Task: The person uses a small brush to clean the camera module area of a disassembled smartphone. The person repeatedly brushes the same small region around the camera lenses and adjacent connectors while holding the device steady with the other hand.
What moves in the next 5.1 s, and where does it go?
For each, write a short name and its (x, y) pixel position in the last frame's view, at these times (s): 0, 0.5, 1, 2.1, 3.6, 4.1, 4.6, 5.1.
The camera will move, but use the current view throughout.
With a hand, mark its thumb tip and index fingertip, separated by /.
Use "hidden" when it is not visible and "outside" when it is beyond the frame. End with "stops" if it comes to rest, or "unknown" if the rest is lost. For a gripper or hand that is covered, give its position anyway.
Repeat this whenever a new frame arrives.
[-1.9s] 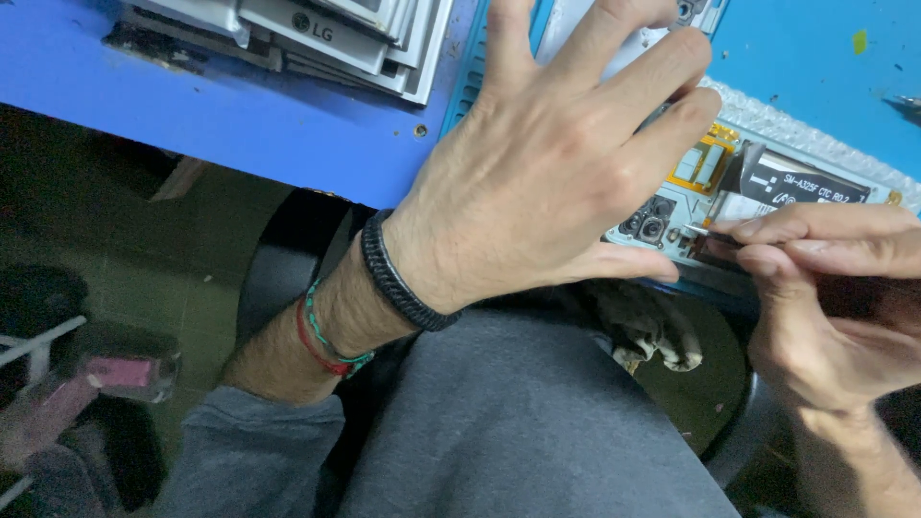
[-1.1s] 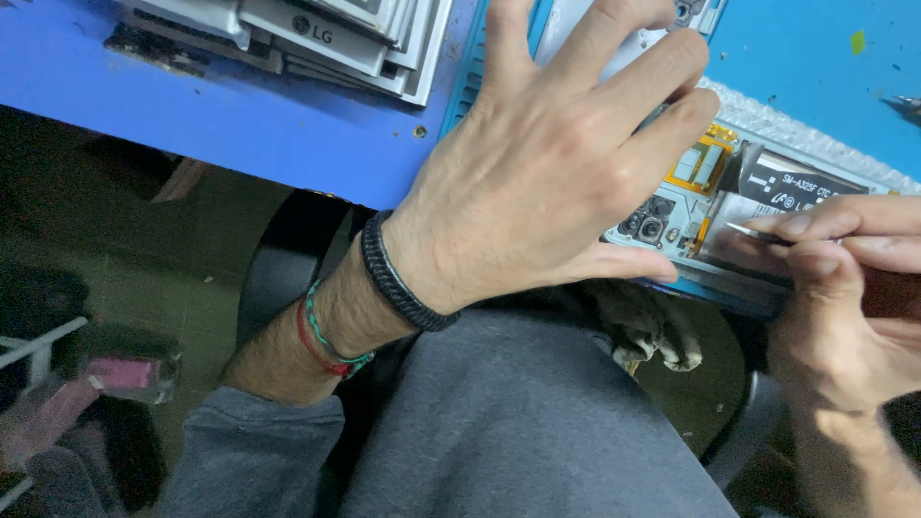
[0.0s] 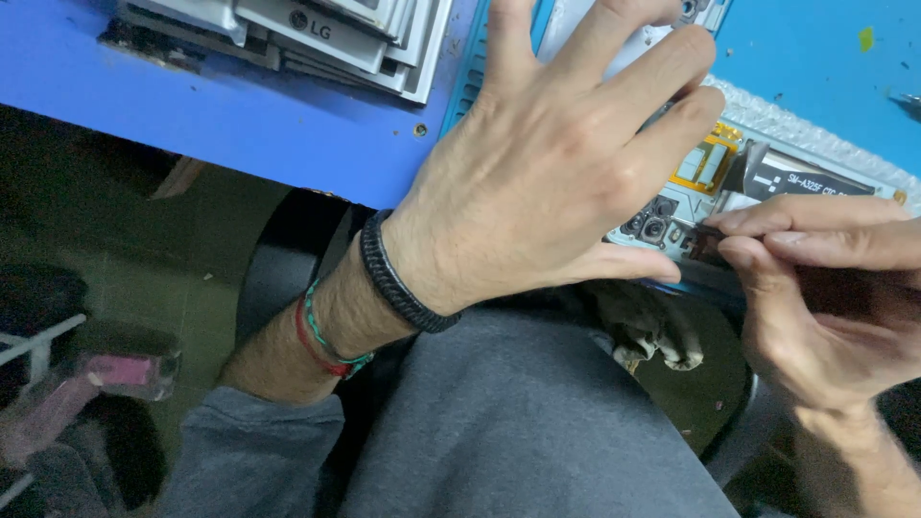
black ESD tweezers: (832, 270) (835, 277) (841, 281) (819, 287) (735, 352) (738, 353) (759, 359) (815, 356)
right hand: (730, 214)/(765, 264) (747, 233)/(796, 266) (770, 235)/(803, 274) (718, 216)/(727, 267) (708, 297)/(720, 268) (701, 279)/(721, 290) (709, 287)/(738, 285) (756, 243)/(759, 252)

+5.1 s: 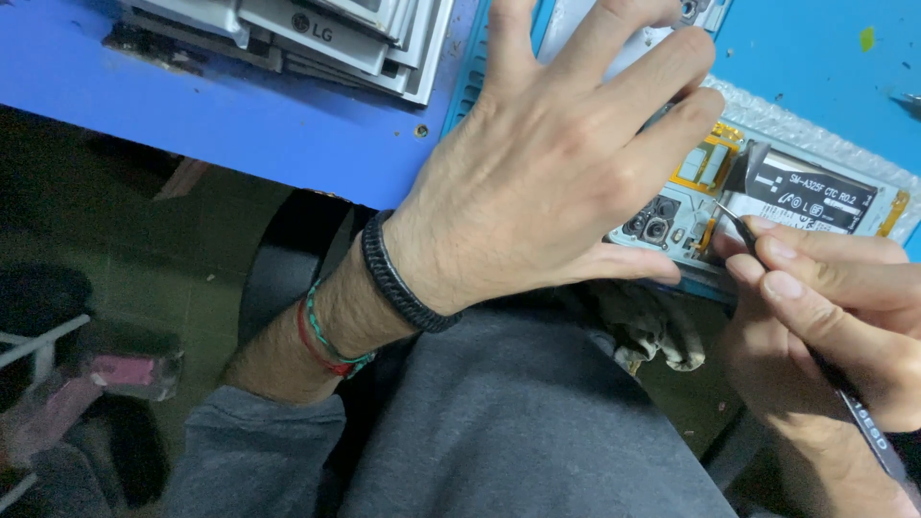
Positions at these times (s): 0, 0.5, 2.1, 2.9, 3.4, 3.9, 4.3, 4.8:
black ESD tweezers: (820, 357) (843, 345) (848, 294) (832, 275) (835, 278) (874, 235) (862, 265) (852, 258)
opened smartphone with exposed battery: (751, 204) (750, 204) (758, 197) (755, 204) (755, 207) (781, 183) stops
left hand: (668, 266)/(674, 101) (669, 265)/(674, 101) (731, 156)/(771, 48) (671, 272)/(704, 103) (669, 281)/(704, 108) (674, 249)/(736, 68) (650, 249)/(740, 68) (653, 247)/(735, 67)
right hand: (760, 243)/(763, 252) (786, 269)/(776, 244) (756, 252)/(825, 274) (741, 227)/(796, 255) (743, 234)/(794, 256) (772, 198)/(811, 217) (741, 211)/(816, 236) (741, 200)/(767, 240)

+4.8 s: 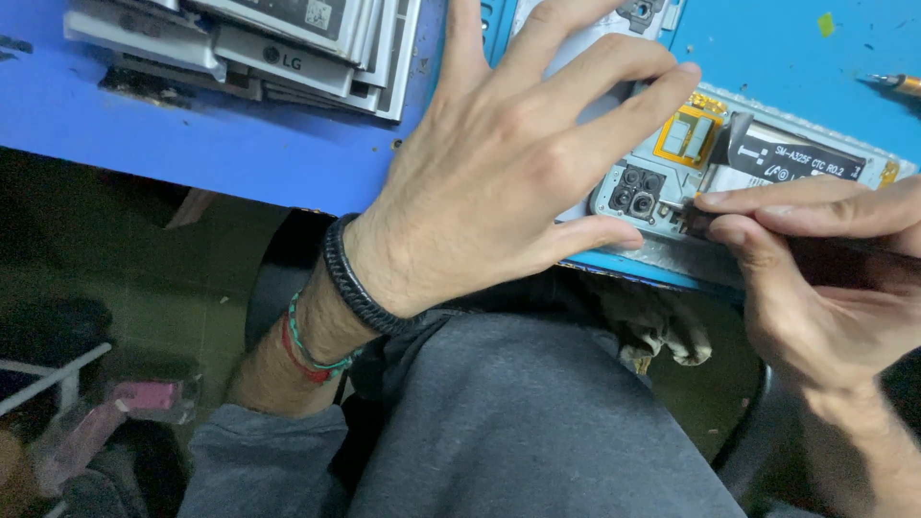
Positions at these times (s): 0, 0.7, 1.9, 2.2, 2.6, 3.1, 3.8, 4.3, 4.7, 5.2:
black ESD tweezers: (826, 243) (826, 244) (824, 246) (828, 240) (825, 245) (823, 243) (822, 250) (832, 254) (840, 268) (897, 242)
left hand: (631, 245)/(680, 70) (631, 245)/(678, 72) (630, 251)/(679, 74) (631, 245)/(677, 76) (631, 249)/(677, 77) (633, 241)/(675, 77) (631, 248)/(675, 82) (631, 243)/(676, 78) (699, 200)/(648, 195) (706, 152)/(650, 147)
right hand: (714, 193)/(743, 231) (717, 196)/(752, 234) (713, 201)/(751, 240) (725, 201)/(768, 227) (714, 206)/(770, 226) (717, 210)/(771, 222) (719, 215)/(781, 231) (742, 226)/(790, 238) (711, 226)/(752, 241) (848, 249)/(862, 219)

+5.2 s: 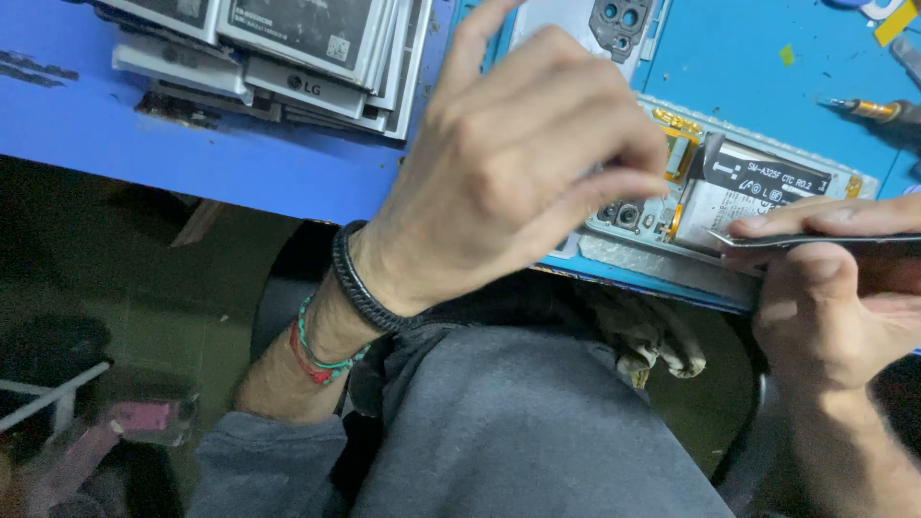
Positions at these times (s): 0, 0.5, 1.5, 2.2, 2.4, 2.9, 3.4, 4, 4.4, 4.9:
black ESD tweezers: (858, 245) (722, 321) (707, 290) (782, 247) (783, 243) stops
opened smartphone with exposed battery: (714, 189) (714, 189) (631, 264) (685, 178) stops
left hand: (676, 160)/(629, 156) (545, 239)/(499, 250) (580, 329)/(561, 198) (619, 255)/(617, 84) stops
right hand: (815, 251)/(828, 226) (647, 328)/(673, 314) (626, 291)/(655, 280) (677, 215)/(733, 230) (682, 212)/(745, 226) (688, 213)/(756, 226) stops

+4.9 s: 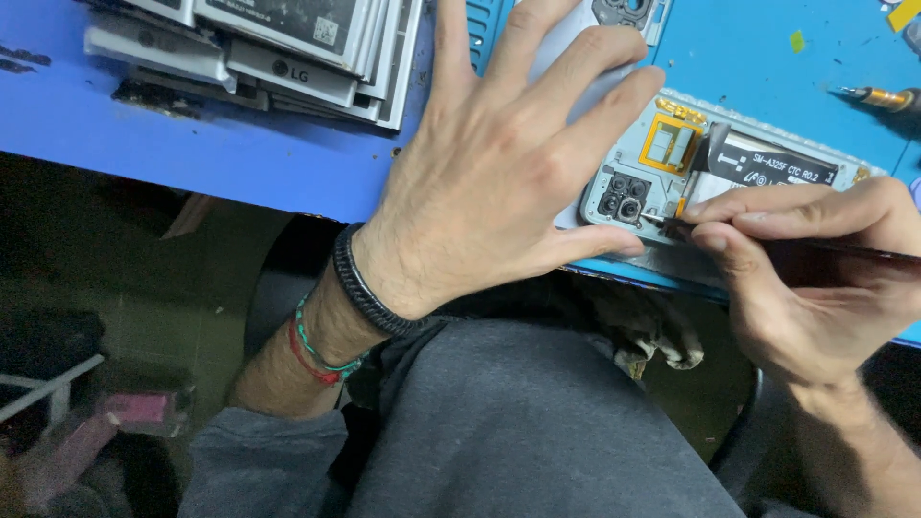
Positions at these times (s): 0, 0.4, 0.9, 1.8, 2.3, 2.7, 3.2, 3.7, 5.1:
black ESD tweezers: (809, 245) (808, 242) (809, 244) (806, 243) (807, 245) (806, 247) (818, 259) (830, 240) (813, 263)
left hand: (635, 253)/(639, 75) (637, 253)/(638, 77) (636, 253)/(638, 75) (635, 255)/(639, 74) (639, 256)/(636, 74) (635, 255)/(636, 76) (637, 257)/(634, 77) (633, 254)/(636, 76) (653, 79)/outside
right hand: (701, 212)/(772, 227) (698, 210)/(769, 226) (700, 208)/(772, 225) (699, 209)/(765, 226) (701, 210)/(761, 226) (699, 214)/(762, 231) (717, 203)/(741, 246) (745, 200)/(792, 230) (719, 214)/(764, 251)

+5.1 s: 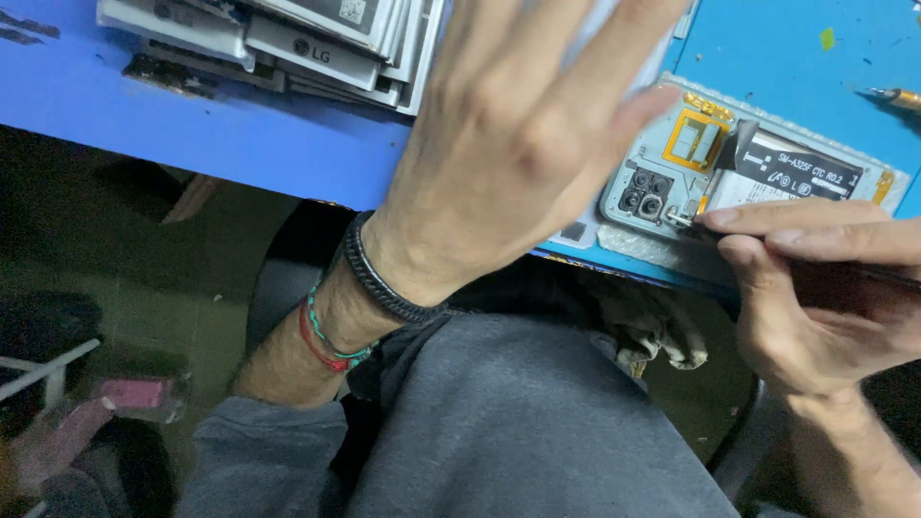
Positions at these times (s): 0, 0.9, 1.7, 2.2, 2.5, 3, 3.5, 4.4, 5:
black ESD tweezers: (835, 266) (823, 268) (821, 269) stops
left hand: (683, 73)/outside (646, 240)/(684, 80) (646, 243)/(684, 80) (642, 247)/(685, 79) (643, 244)/(683, 82) (645, 241)/(685, 77) (645, 245)/(685, 79) stops
right hand: (739, 214)/(784, 253) (722, 213)/(783, 256) (716, 207)/(720, 241) (720, 214)/(759, 262) (716, 218)/(754, 258) (719, 210)/(775, 256) (709, 207)/(713, 227) (707, 208)/(712, 238) (715, 209)/(736, 261)

